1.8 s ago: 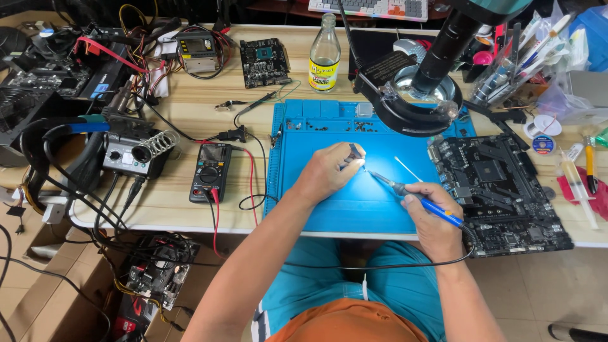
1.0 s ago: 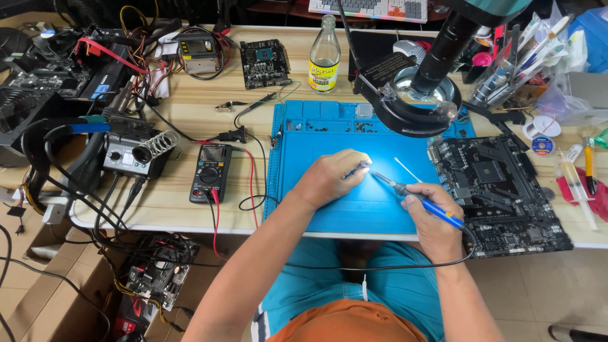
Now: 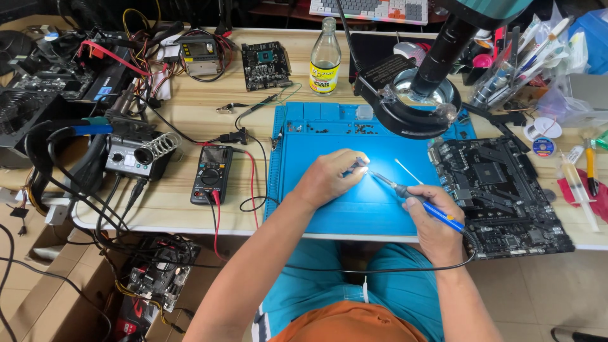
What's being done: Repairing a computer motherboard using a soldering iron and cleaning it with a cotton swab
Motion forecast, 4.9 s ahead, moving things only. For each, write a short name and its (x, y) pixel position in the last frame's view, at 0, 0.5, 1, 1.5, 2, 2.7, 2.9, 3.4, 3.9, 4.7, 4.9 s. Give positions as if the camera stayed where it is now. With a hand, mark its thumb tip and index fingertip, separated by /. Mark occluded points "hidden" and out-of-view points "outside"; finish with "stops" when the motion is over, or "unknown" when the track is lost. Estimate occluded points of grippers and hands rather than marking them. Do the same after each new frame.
blue soldering iron: (417, 200) (416, 201) (417, 201) (420, 203) (424, 203) (422, 208) (402, 217) (317, 242) outside (94, 219) (105, 211)
black tweezers: (361, 163) (359, 161) (354, 156) (353, 155) (346, 149) (329, 154) (324, 166) stops
left hand: (364, 167)/(365, 165) (362, 165)/(363, 162) (358, 163)/(361, 154) (356, 162)/(360, 151) (351, 153)/(353, 145) (341, 182)/(336, 173) (398, 275)/(386, 265) (309, 310)/(314, 279) outside (54, 268)/(63, 242) (72, 251)/(79, 227)
right hand: (411, 199)/(411, 191) (410, 199)/(411, 191) (410, 198)/(410, 192) (414, 198)/(414, 192) (418, 198)/(420, 191) (413, 204)/(415, 194) (390, 222)/(401, 208) (362, 289)/(368, 272) (384, 281)/(378, 272) (382, 282)/(374, 272) (380, 283)/(373, 273)

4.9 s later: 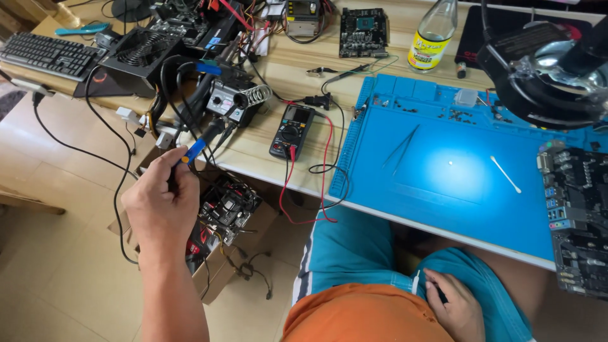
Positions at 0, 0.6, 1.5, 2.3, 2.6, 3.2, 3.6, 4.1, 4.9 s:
blue soldering iron: (202, 143) (225, 104) stops
white cotton swab: (505, 174) (505, 174) (505, 174) (505, 174) (505, 174) (505, 174) (505, 174) (505, 174) (495, 161)
left hand: (175, 168)/(183, 150) (193, 113)/(188, 107) (235, 153)/(224, 148) (443, 156)/(449, 153) (439, 162)/(450, 157) (441, 167)/(445, 164) (443, 154)/(445, 155) (439, 134)/(440, 133) (435, 80)/(420, 53)
right hand: (430, 283)/(424, 271) (426, 283)/(421, 272) (426, 283)/(420, 272) (423, 283)/(417, 273) (410, 287)/(400, 277) (412, 281)/(399, 271) (426, 276)/(418, 269) outside (509, 169)/(508, 172)

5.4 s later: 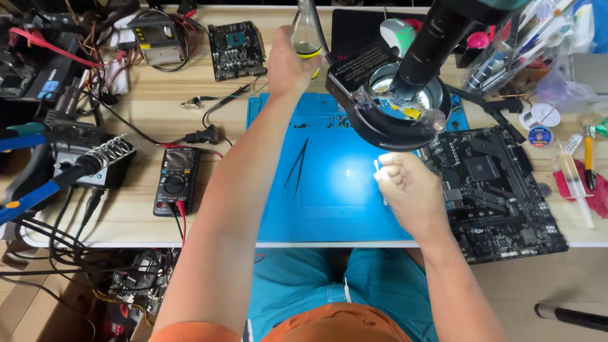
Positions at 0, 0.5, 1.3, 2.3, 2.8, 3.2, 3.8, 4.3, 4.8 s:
white cotton swab: (381, 181) (393, 196) (410, 173) (400, 169) (393, 158) (392, 168) (382, 173) (377, 174) (375, 173)
glass bottle with yellow label: (306, 36) (328, 103) (346, 141) (352, 143) (344, 136) (313, 85) (299, 43) (300, 56) (300, 56)
left hand: (324, 61)/(296, 35) (333, 115)/(327, 69) (329, 146)/(345, 118) (334, 143)/(345, 122) (330, 142)/(339, 115) (329, 108)/(314, 60) (313, 61)/(290, 37) (310, 107)/(287, 77) (297, 169)/(294, 163)
right hand: (384, 178)/(385, 166) (394, 193)/(401, 168) (432, 177)/(435, 176) (401, 167)/(402, 167) (410, 166)/(411, 165) (403, 182)/(413, 182) (388, 183)/(380, 181) (385, 185)/(376, 186) (382, 184)/(377, 181)

